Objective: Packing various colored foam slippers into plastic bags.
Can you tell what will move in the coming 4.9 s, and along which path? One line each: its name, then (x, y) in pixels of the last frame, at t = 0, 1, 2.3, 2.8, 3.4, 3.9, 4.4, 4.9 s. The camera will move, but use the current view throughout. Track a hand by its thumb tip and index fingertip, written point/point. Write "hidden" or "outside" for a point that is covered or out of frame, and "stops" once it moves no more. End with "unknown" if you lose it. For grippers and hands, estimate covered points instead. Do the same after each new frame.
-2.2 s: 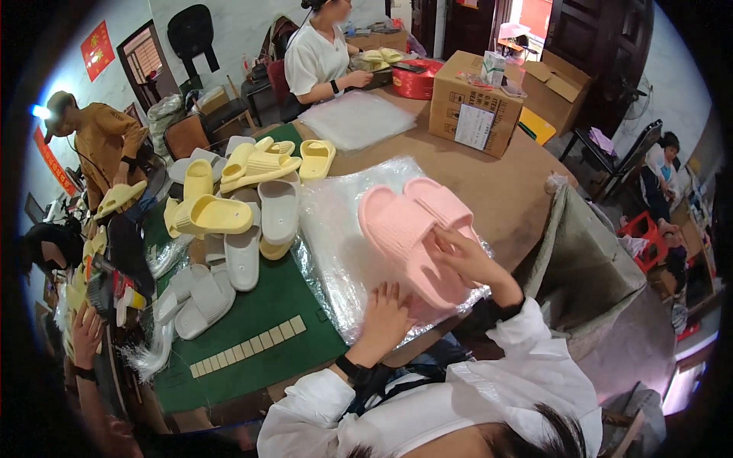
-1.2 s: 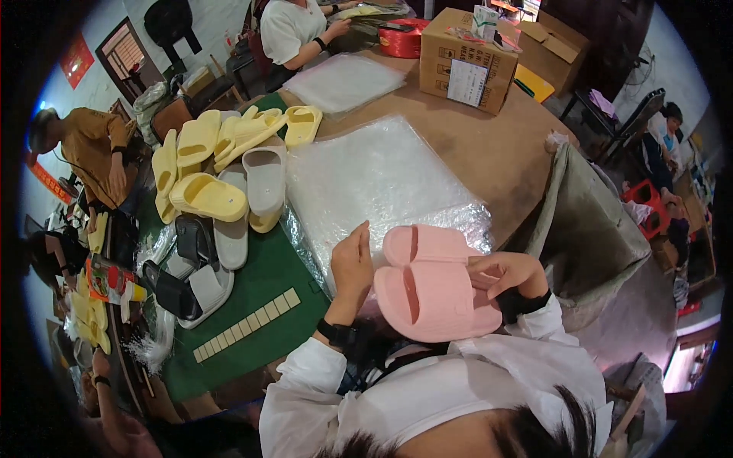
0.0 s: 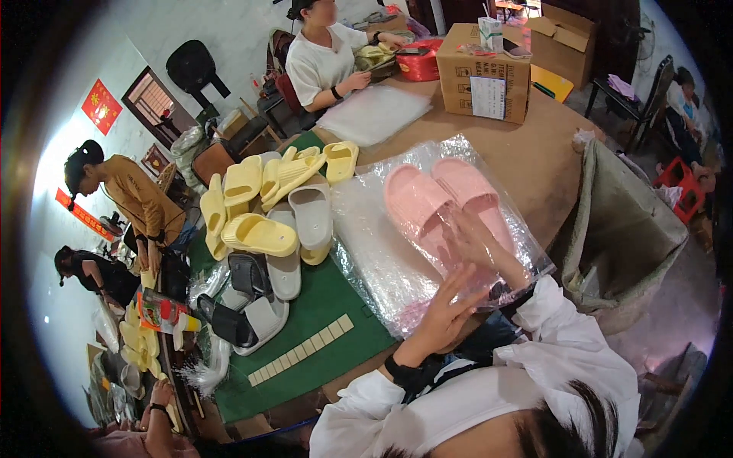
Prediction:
pair of pink foam slippers: (447, 215) (432, 219) (432, 219) (432, 219) (458, 226) (487, 153) (516, 162) (515, 164)
clear plastic bag: (458, 223) (443, 224) (452, 235) (457, 235) (474, 234) (509, 166) (527, 170) (525, 173)
left hand: (470, 306)/(485, 286) (439, 299)/(436, 292) (427, 294)/(422, 272) (457, 310)/(456, 306) (472, 321)/(471, 305) (460, 318)/(456, 303) (465, 315)/(460, 301) (469, 315)/(464, 301)
right hand: (452, 237)/(446, 215) (469, 259)/(471, 241) (435, 323)/(428, 323) (469, 259)/(447, 276) (492, 252)/(487, 249) (523, 190)/(530, 168) (541, 190)/(532, 182) (502, 241)/(495, 233)

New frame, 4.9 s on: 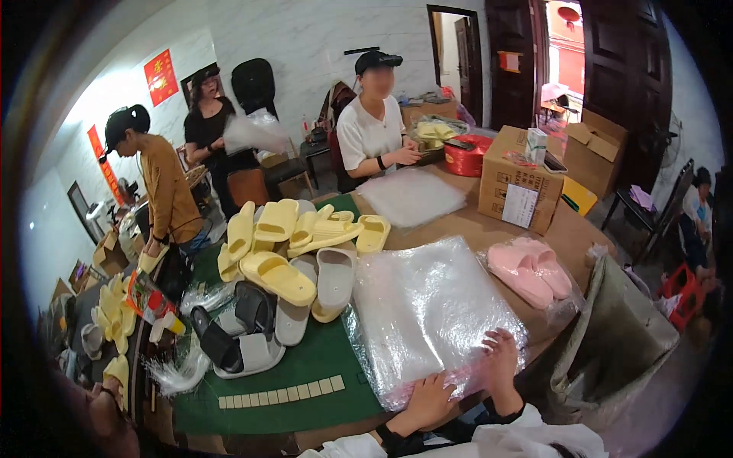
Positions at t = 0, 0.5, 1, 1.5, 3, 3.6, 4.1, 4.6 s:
pair of black slippers: (235, 325) (235, 325) (235, 325) (235, 325) (232, 306) (238, 311) (223, 329) (421, 304)
left hand: (455, 400)/(453, 387) (456, 402)/(451, 387) (453, 412)/(453, 400) (382, 345)/(385, 335) (238, 309)/(235, 298) (239, 329)/(234, 306) (223, 322)/(222, 313) (416, 364)/(421, 326)
right hand: (501, 338)/(496, 330) (439, 363)/(436, 359) (436, 365)/(435, 356) (436, 365)/(434, 354) (436, 366)/(435, 357) (431, 370)/(433, 359) (430, 371)/(431, 359) (432, 377)/(431, 361)

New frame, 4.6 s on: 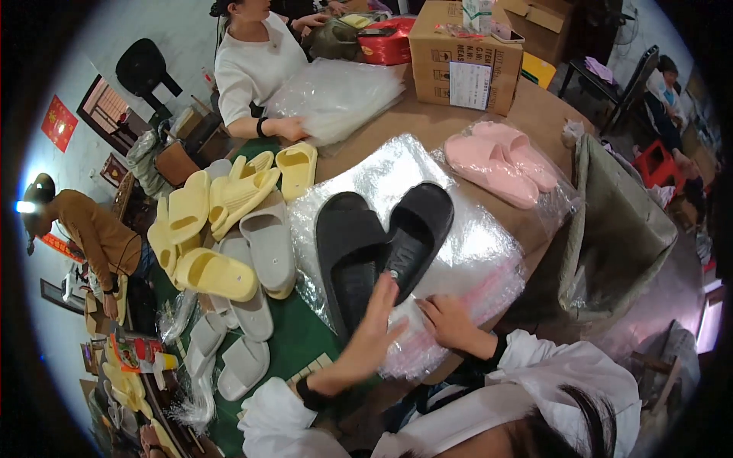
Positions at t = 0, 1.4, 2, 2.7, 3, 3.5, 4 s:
clear snack packet with red ends: (462, 31) (462, 31) (462, 31) (449, 34) (447, 28) (325, 65) (119, 200)
left hand: (401, 331)/(393, 282) (343, 402)/(350, 381) (384, 362)/(383, 340) (427, 330)/(421, 316) (412, 299)/(407, 283) (371, 140)/(330, 125) (283, 210)/(259, 187)
right hand: (426, 318)/(419, 301) (433, 327)/(432, 302) (431, 337)/(420, 333) (460, 52)/(459, 40) (451, 43)/(450, 35) (386, 78)/(318, 65) (182, 135)/(111, 99)

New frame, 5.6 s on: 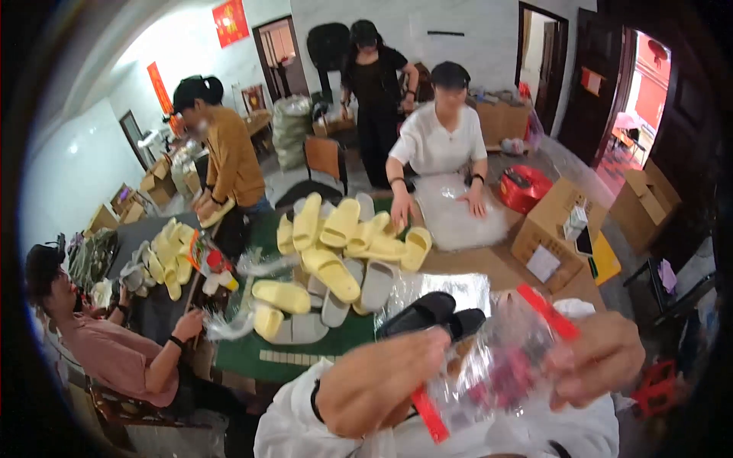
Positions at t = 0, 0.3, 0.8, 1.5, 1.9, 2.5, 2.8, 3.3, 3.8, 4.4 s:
clear snack packet with red ends: (495, 366) (531, 406) (567, 394) (493, 309) (476, 289) (523, 284) (555, 239) (516, 276) (510, 289) (504, 300)
left hand: (420, 371)/(434, 343) (437, 456)/(426, 457) outside (432, 334)/(437, 337) (459, 302)/(468, 278) (481, 303)/(477, 303) (465, 322)/(451, 325) (499, 299)/(504, 279) (495, 295)/(505, 280) (490, 306)/(498, 292)
right hand: (552, 403)/(549, 392) (566, 447)/outside (582, 446)/(582, 456) (543, 341)/(561, 318) (489, 292)/(486, 282) (533, 283)/(530, 281) (562, 245)/(561, 242) (532, 270)/(528, 266) (575, 228)/(595, 222) (566, 216)/(579, 209)

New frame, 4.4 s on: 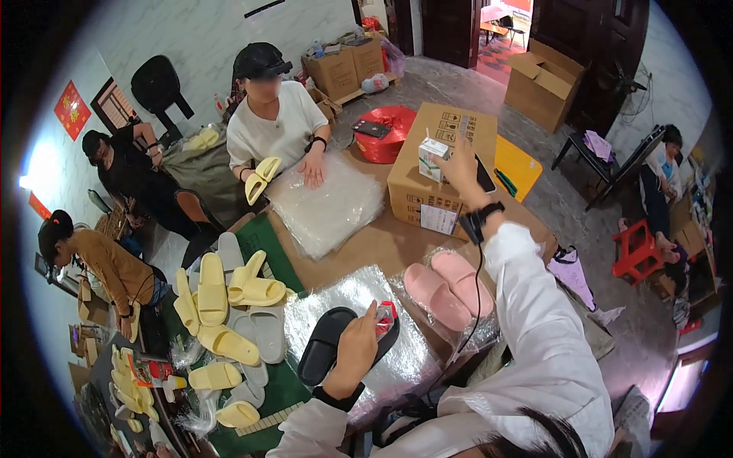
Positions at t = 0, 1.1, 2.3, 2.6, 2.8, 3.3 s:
clear snack packet with red ends: (384, 317) (424, 330) (462, 171) (467, 162) (451, 175) (451, 175)
left hand: (374, 326)/(375, 306) (400, 339)/(401, 330) (365, 373)/(361, 380) (361, 387)/(364, 380) (378, 399)/(378, 391) (383, 398)/(389, 387)
right hand: (432, 161)/(448, 142) (434, 322)/(438, 316) (465, 165)/(471, 167) (464, 173)/(479, 168) (391, 296)/(382, 291) (347, 364)/(344, 338)

